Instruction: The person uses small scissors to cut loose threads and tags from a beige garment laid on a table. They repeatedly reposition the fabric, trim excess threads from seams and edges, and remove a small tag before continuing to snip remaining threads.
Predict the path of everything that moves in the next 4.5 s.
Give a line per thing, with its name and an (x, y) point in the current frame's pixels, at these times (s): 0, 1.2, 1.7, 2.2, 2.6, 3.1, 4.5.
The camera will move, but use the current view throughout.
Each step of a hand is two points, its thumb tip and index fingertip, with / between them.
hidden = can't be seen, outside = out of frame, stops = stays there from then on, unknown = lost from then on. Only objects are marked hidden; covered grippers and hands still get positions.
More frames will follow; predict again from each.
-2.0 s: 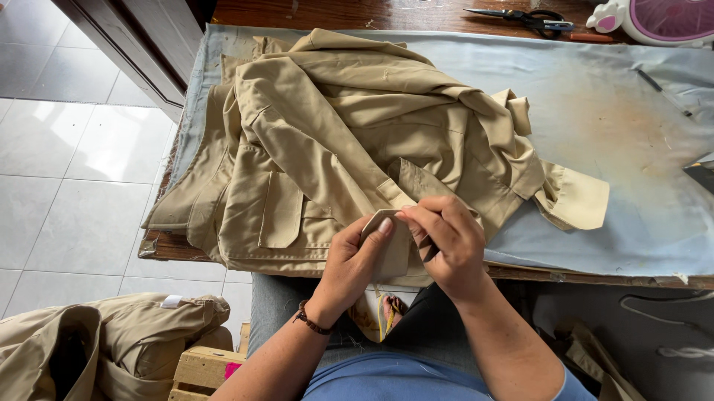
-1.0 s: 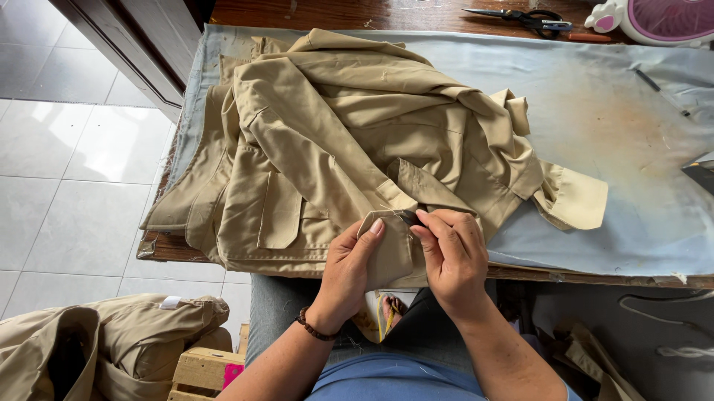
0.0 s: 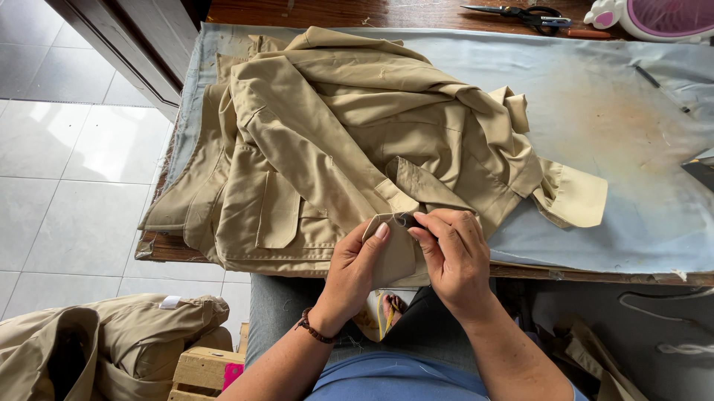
small black thread snips: (414, 221) (398, 222) (444, 224) (457, 218) (470, 226) (421, 235) (486, 235)
left hand: (383, 226)/(394, 236) (377, 235)/(400, 238) (375, 232)/(405, 235) (376, 233)/(399, 239) (368, 225)/(394, 231) (350, 218)/(374, 221) (418, 226)/(417, 219)
right hand: (414, 227)/(418, 215) (400, 222)/(401, 213) (411, 213)/(410, 218) (432, 208)/(423, 223) (432, 214)/(427, 213) (409, 234)/(411, 218) (453, 233)/(473, 198)

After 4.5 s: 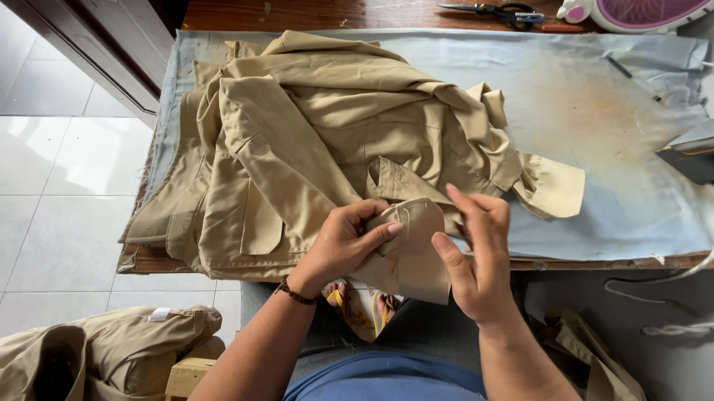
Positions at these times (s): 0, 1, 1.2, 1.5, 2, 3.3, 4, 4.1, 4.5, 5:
small black thread snips: (465, 233) (423, 229) (422, 230) (416, 227) (426, 235) (433, 251) stops
left hand: (400, 228)/(399, 221) (397, 228)/(404, 221) (398, 230)/(403, 222) (400, 234)/(407, 227) (397, 231)/(404, 234) (403, 246)/(404, 259) (413, 253)/(408, 251) stops
right hand: (433, 233)/(451, 197) (417, 230)/(426, 221) (416, 233)/(426, 224) (416, 232)/(425, 226) (424, 236)/(429, 226) (431, 246)/(431, 245) stops

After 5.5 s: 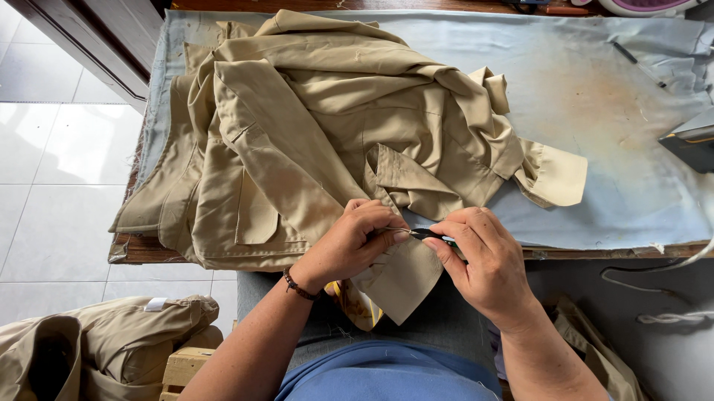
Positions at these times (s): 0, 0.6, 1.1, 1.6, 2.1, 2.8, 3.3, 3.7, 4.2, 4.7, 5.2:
beige long-sleeved shirt: (357, 138) (359, 139) (359, 142) (358, 138) (355, 139) (349, 136) (345, 142) (338, 141) (345, 144) (358, 139) (363, 145)
small black thread snips: (434, 236) (464, 235) (444, 237) (432, 228) (449, 222) (440, 221) (395, 217) (371, 252) (437, 286) (433, 249) (466, 247)
left hand: (410, 234)/(408, 238) (412, 241)/(410, 232) (403, 228)/(396, 230) (397, 224)/(385, 201) (392, 214)/(379, 193) (385, 223)/(355, 199) (332, 235)/(335, 216) (314, 226)/(315, 211) (292, 223)/(285, 210) (383, 264)/(393, 218) (403, 233)/(400, 227)
right hand: (431, 235)/(434, 229) (431, 225)/(433, 223) (437, 238)/(443, 222) (426, 227)/(430, 216) (425, 212)/(425, 204) (396, 209)/(406, 206) (346, 226)/(362, 181) (329, 255)/(346, 249) (389, 296)/(410, 296) (409, 241)/(411, 238) (424, 243)/(452, 215)

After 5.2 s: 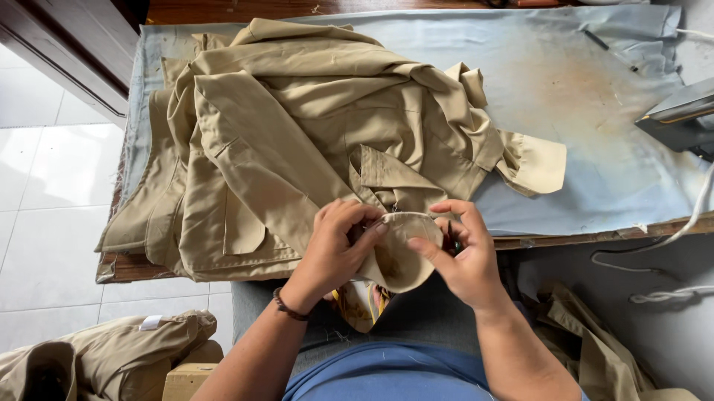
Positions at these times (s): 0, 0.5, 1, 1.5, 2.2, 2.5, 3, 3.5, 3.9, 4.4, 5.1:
small black thread snips: (452, 239) (429, 254) (425, 240) (417, 235) (423, 235) (428, 238) (427, 238) (430, 241) (435, 233) (421, 230) (412, 224)
left hand: (388, 230)/(385, 224) (391, 228)/(392, 232) (385, 227)/(389, 228) (383, 226)/(387, 229) (391, 235)/(393, 233) (397, 242)/(401, 235) (396, 239)/(399, 238) (400, 243)/(404, 240) (391, 231)/(397, 227) (381, 224)/(394, 225) (380, 222)/(392, 226)
right hand: (410, 238)/(436, 208) (400, 240)/(400, 223) (413, 242)/(408, 219) (412, 238)/(418, 224) (415, 239)/(419, 228) (423, 241)/(425, 227) (423, 241)/(424, 230) (425, 241)/(427, 234) (417, 241)/(423, 212) (411, 234)/(416, 220) (407, 226)/(410, 218)

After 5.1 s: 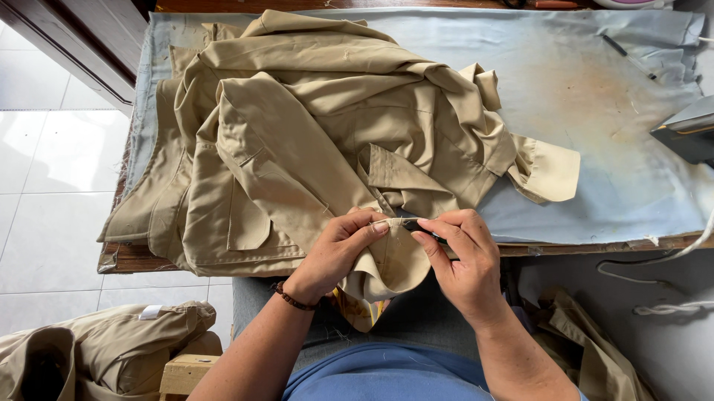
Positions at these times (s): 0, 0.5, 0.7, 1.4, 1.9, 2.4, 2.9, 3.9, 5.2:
small black thread snips: (422, 228) (423, 232) (427, 234) (425, 240) (424, 251) (486, 235) (442, 263) (418, 228) (420, 265)
right hand: (417, 230)/(421, 222) (419, 233)/(424, 227) (422, 236)/(427, 228) (409, 241)/(415, 229) (395, 246)/(405, 227) (456, 210)/(456, 213) (416, 243)/(423, 248) (424, 233)/(421, 221) (393, 241)/(394, 227)

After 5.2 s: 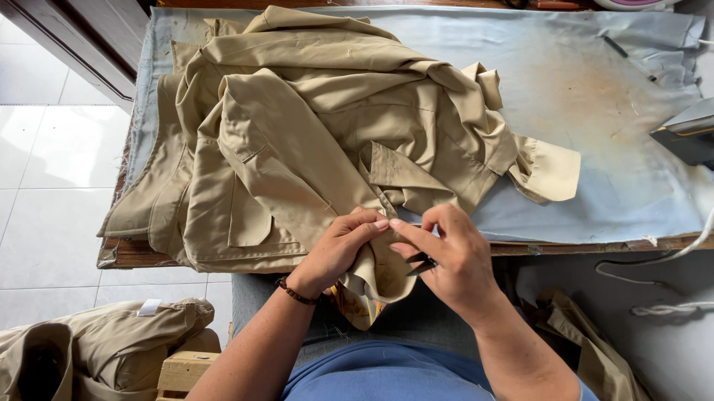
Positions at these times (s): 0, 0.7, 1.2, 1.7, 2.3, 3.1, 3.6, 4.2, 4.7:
beige long-sleeved shirt: (354, 137) (351, 138) (352, 138) (352, 139) (356, 138) (356, 139) (356, 140) (336, 141) (322, 149)
small black thread snips: (423, 262) (416, 242) (407, 236) (435, 241) (456, 253) (481, 267) (436, 271) (433, 267) (341, 269)
left hand: (386, 221)/(398, 230) (387, 216)/(394, 227) (386, 212)/(394, 219) (386, 214)/(395, 220) (386, 211)/(396, 218) (391, 214)/(398, 221) (394, 215)/(401, 223) (360, 226)/(357, 217) (268, 305)/(272, 293)
right hand: (395, 238)/(396, 224) (414, 251)/(417, 231) (409, 241)/(413, 233) (395, 239)/(407, 213) (478, 210)/(478, 200) (447, 245)/(449, 270) (413, 246)/(413, 239) (409, 257)/(388, 240) (309, 269)/(287, 257)

